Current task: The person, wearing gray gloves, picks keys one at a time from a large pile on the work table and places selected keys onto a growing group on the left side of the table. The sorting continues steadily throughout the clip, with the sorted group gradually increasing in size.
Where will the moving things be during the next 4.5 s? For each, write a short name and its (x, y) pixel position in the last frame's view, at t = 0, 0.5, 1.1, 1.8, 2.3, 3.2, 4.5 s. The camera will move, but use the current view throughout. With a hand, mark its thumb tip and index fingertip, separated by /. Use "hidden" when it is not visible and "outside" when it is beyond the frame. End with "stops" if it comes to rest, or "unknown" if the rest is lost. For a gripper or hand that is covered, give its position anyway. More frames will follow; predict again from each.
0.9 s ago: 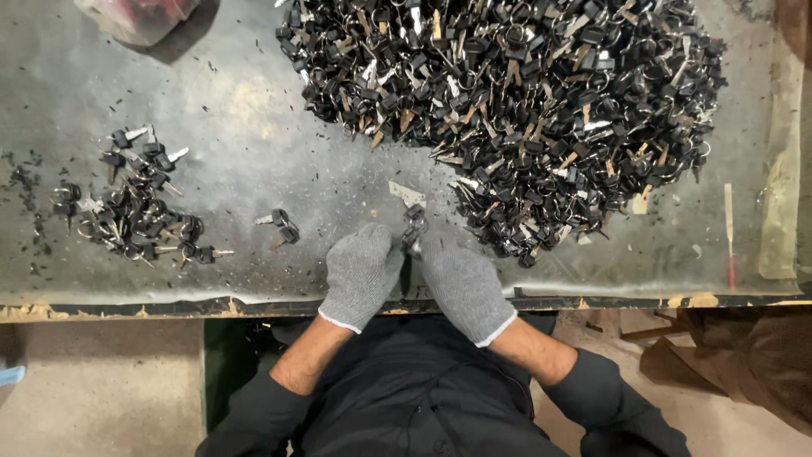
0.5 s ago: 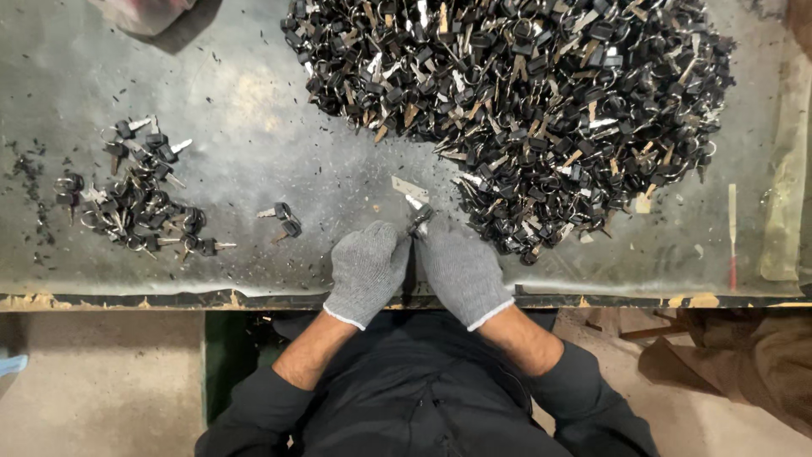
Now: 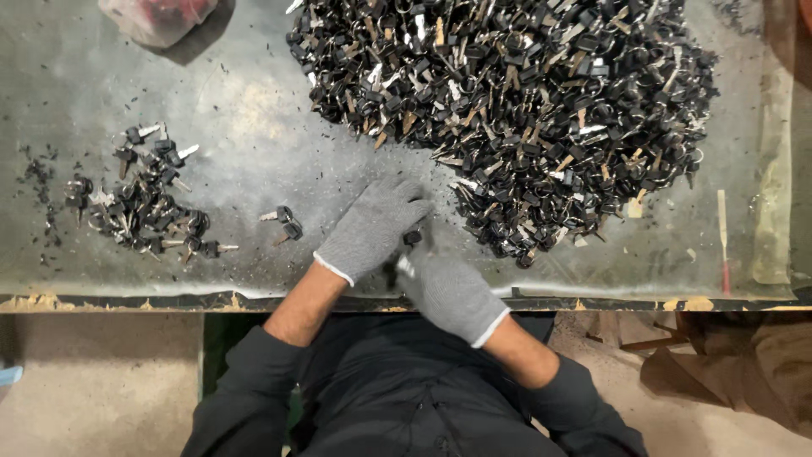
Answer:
black-headed keys on a ring: (411, 237) (416, 215) (409, 215) (418, 228) (415, 224) (184, 152) (184, 152)
small metal trimming blade: (405, 264) (417, 221) (423, 228) (434, 239) (420, 234) (418, 231) hidden
left hand: (410, 226)/(428, 203) (402, 237)/(406, 226) (397, 237)/(404, 212) (404, 242)/(392, 241) (402, 243)/(394, 244) (390, 114)/(393, 86) (398, 241)/(401, 229)
right hand: (403, 277)/(417, 260) (422, 234)/(434, 218) (428, 246)/(437, 240) (432, 262)/(439, 239) (427, 240)/(441, 227) (415, 251)/(432, 221) (433, 244)/(437, 224)

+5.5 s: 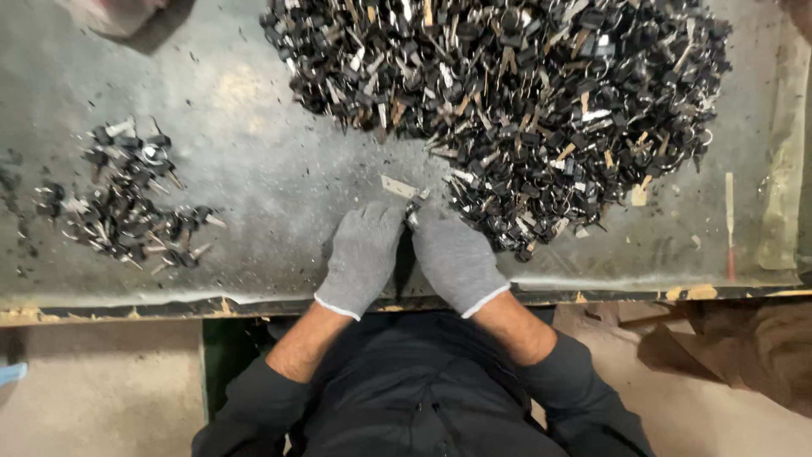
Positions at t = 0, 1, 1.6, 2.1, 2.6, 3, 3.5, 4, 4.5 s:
black-headed keys on a ring: (415, 206) (411, 205) (407, 210) (395, 219) (402, 225) (415, 210) (410, 209) (403, 205) (407, 221)
small metal trimming blade: (412, 220) (407, 232) (419, 228) (410, 235) (396, 256) (415, 226) (409, 221) hidden hidden
left hand: (394, 231)/(399, 213) (385, 237)/(401, 214) (392, 230)/(385, 219) (396, 242)/(393, 238) (390, 219)/(399, 200) (392, 231)/(393, 214) (391, 231)/(396, 215) (386, 232)/(404, 207) (394, 234)/(385, 232)
right hand: (424, 227)/(435, 214) (422, 237)/(429, 225) (424, 237)/(428, 200) (412, 251)/(422, 229) (392, 270)/(404, 239) (415, 244)/(432, 237) (421, 228)/(431, 222) (412, 236)/(420, 214) (423, 244)/(431, 234)

